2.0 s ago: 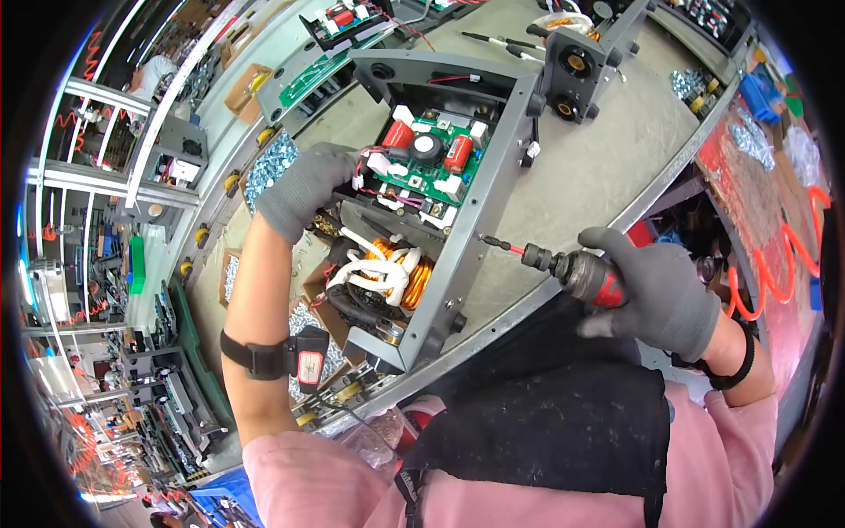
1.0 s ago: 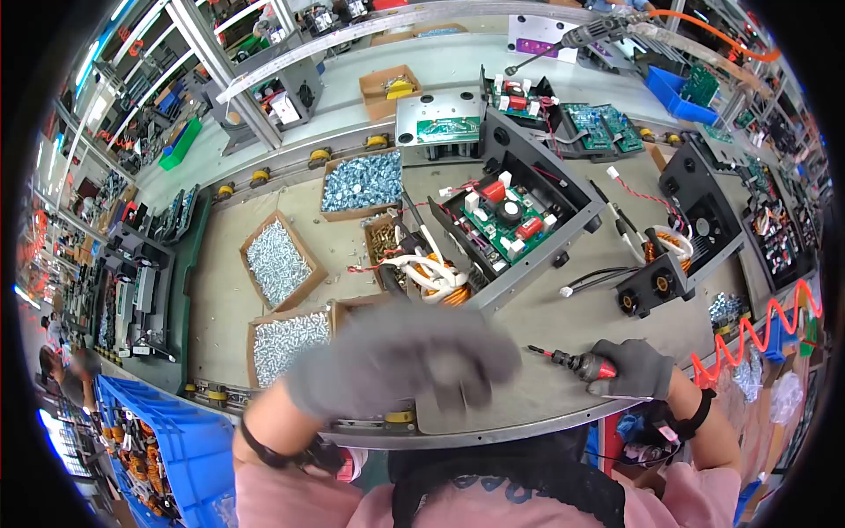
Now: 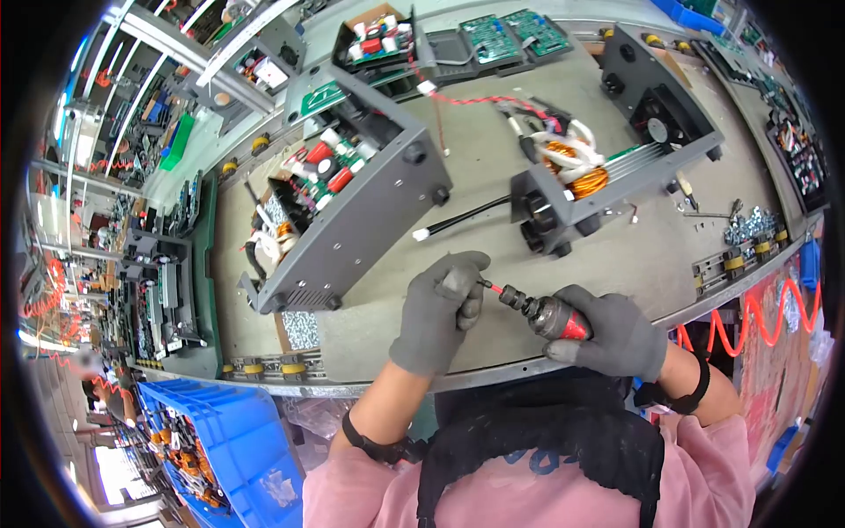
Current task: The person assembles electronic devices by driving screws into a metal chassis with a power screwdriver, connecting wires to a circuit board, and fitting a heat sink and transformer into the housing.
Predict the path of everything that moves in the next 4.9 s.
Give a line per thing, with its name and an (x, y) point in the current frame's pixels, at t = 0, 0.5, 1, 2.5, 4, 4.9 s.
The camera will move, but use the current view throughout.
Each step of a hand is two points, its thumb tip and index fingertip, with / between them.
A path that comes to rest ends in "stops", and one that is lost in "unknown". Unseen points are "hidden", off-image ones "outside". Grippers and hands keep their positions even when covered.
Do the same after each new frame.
red pneumatic screwdriver: (557, 318) (702, 285) (727, 238) (728, 283) (683, 280) (696, 273)
green circuit board module with red capacitors: (379, 40) (379, 40) (329, 64) (527, 36) (566, 121) (596, 123)
left hand: (470, 265)/(483, 267) (353, 18)/(343, 26) (280, 81)/(278, 82) (471, 14)/outside (549, 88)/(573, 90) (577, 63)/(570, 70)
right hand: (552, 354)/(561, 302) (690, 327)/(690, 271) (733, 255)/(712, 240) (722, 308)/(718, 270) (671, 317)/(690, 268) (681, 312)/(706, 261)

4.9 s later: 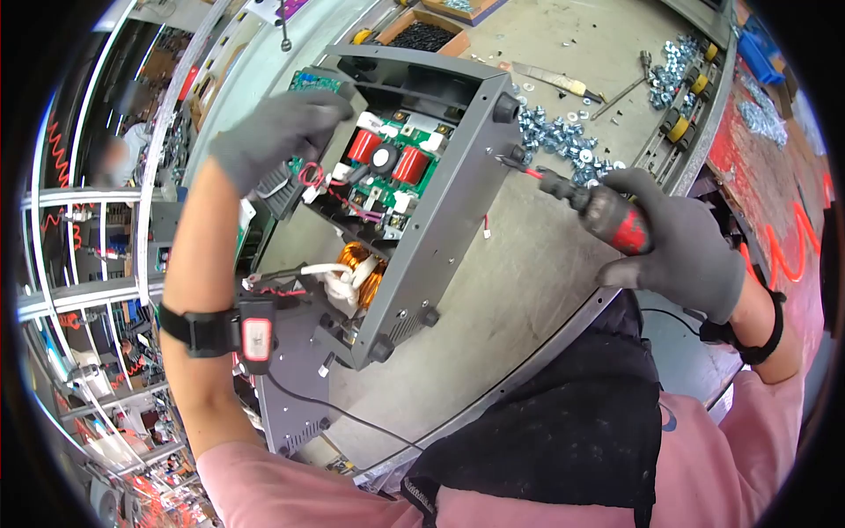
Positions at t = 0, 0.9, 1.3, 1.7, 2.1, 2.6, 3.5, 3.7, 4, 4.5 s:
red pneumatic screwdriver: (613, 218) (591, 315) (588, 312) (588, 312) (574, 281) (578, 276) (504, 317) (524, 295) (591, 229) (528, 294)
gray metal chassis with coil: (412, 205) (412, 205) (412, 205) (412, 205) (412, 205) (421, 186) (417, 166) (427, 153) (531, 16) (531, 16)
left hand: (331, 114)/(344, 113) (468, 288)/(475, 264) (466, 294)/(466, 255) (471, 302)/(474, 260) (398, 371)/(400, 335) (366, 302)/(381, 273) (367, 292)/(373, 264) (342, 281)/(339, 257) (438, 346)/(428, 304) (426, 391)/(413, 362)
right hand: (615, 277)/(620, 190) (591, 372)/(595, 305) (587, 371)/(591, 303) (586, 373)/(588, 305) (572, 368)/(566, 280) (548, 349)/(552, 277) (529, 345)/(500, 301) (547, 328)/(513, 278) (591, 274)/(567, 223) (504, 347)/(467, 306)

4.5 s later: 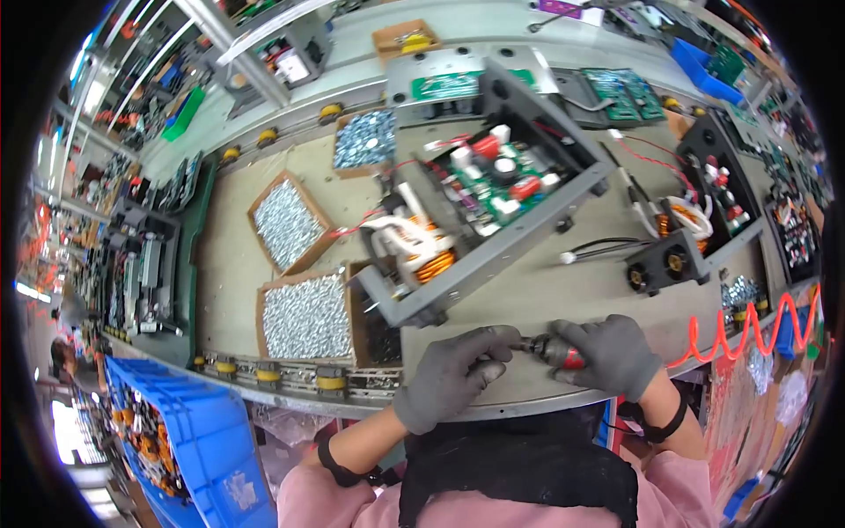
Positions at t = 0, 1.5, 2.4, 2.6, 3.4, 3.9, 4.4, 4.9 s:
red pneumatic screwdriver: (568, 354) (664, 328) (684, 343) (679, 350) (724, 354) (709, 330) (709, 328) (714, 385)
gray metal chassis with coil: (478, 205) (478, 205) (478, 205) (478, 205) (561, 221) (564, 269) stops
left hand: (493, 371)/(509, 337) (446, 353)/(441, 345) (651, 360)/(657, 334) (660, 371)/(660, 335) (567, 290)/(565, 271) (405, 209)/(413, 195) (400, 188)/(407, 181) (389, 192)/(397, 183)
right hand: (565, 376)/(565, 327) (712, 295)/(746, 306) (733, 320)/(733, 308) (729, 331)/(721, 314) (738, 363)/(737, 299) (713, 334)/(707, 261) (723, 325)/(713, 260) (769, 409)/(763, 342)

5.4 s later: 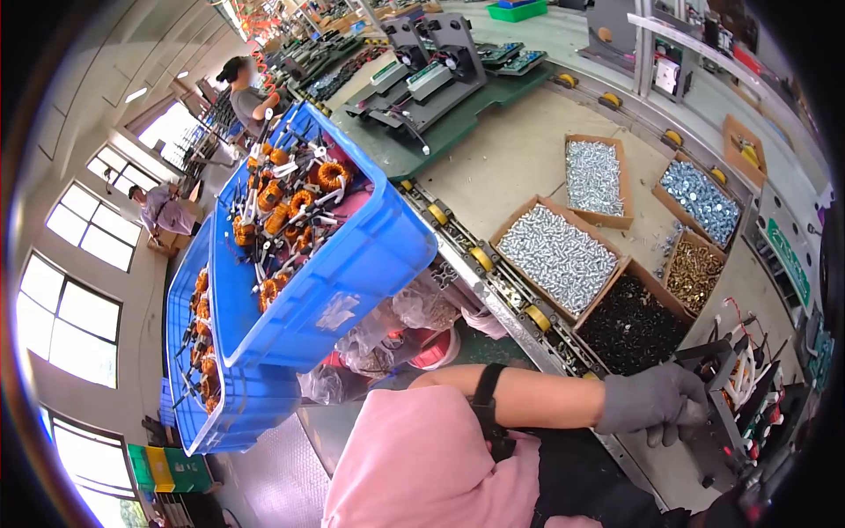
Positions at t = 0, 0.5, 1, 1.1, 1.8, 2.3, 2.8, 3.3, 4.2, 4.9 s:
left hand: (704, 412)/(695, 421) (698, 406)/(689, 417) (711, 419)/(677, 457) (711, 437)/(667, 481) (774, 405)/(763, 395) (751, 407)/(757, 402) (744, 403)/(751, 399) (739, 408)/(751, 397) (734, 411)/(749, 407) (742, 418)/(743, 408)

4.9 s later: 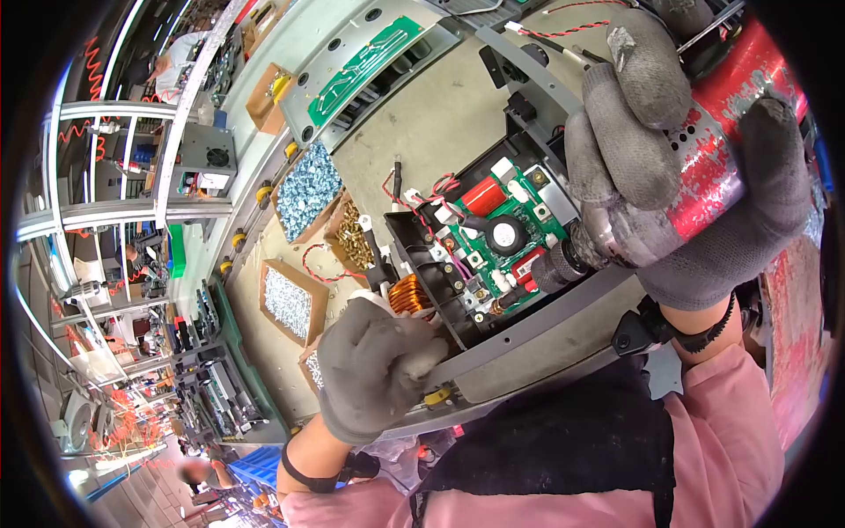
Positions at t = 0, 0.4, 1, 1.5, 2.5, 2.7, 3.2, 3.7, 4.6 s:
red pneumatic screwdriver: (697, 169) (689, 175) (669, 177) (457, 336) (136, 365) (93, 410) (106, 436) (140, 493) (181, 338)
left hand: (441, 347)/(424, 344) (423, 353)/(424, 352) (410, 321)/(411, 317) (411, 320)/(419, 309) (273, 213)/(315, 180) (281, 196)/(333, 174) (290, 222)/(320, 172) (294, 188)/(331, 143) (342, 212)/(375, 207)
right hand: (793, 146)/outside (785, 135)/outside (779, 142)/outside (364, 352)/(306, 193) (152, 379)/(142, 217) unknown

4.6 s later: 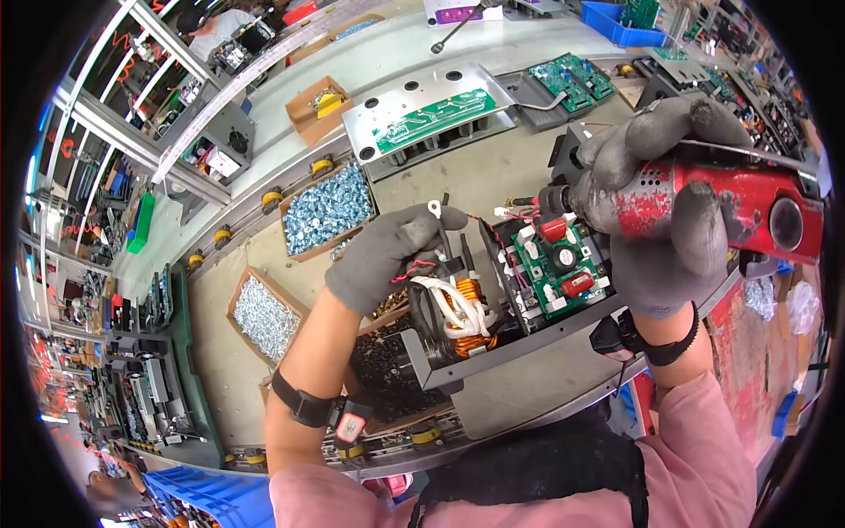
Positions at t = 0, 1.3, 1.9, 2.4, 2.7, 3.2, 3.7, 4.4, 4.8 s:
red pneumatic screwdriver: (680, 205) (649, 253) (653, 251) (626, 284) (533, 330) (422, 378) (571, 428) (522, 379) (626, 387)
gray metal chassis with coil: (518, 290) (536, 348) (544, 351) (542, 359) (537, 368) (439, 378) (373, 270) stops
left hand: (445, 227)/(453, 235) (493, 344)/(495, 344) (500, 346)/(502, 346) (488, 343)/(505, 335) (490, 332)/(509, 325) (411, 335)/(427, 331) (266, 292)/(283, 272) (441, 356)/(455, 352) (459, 349)/(464, 358)
right hand: (706, 215)/(683, 95) (675, 290)/(639, 156) (686, 275)/(640, 168) (535, 338)/(527, 247) (452, 368)/(442, 342) (326, 405)/(314, 338) (508, 411)/(546, 381) (482, 390)/(493, 355) (623, 405)/(614, 338)

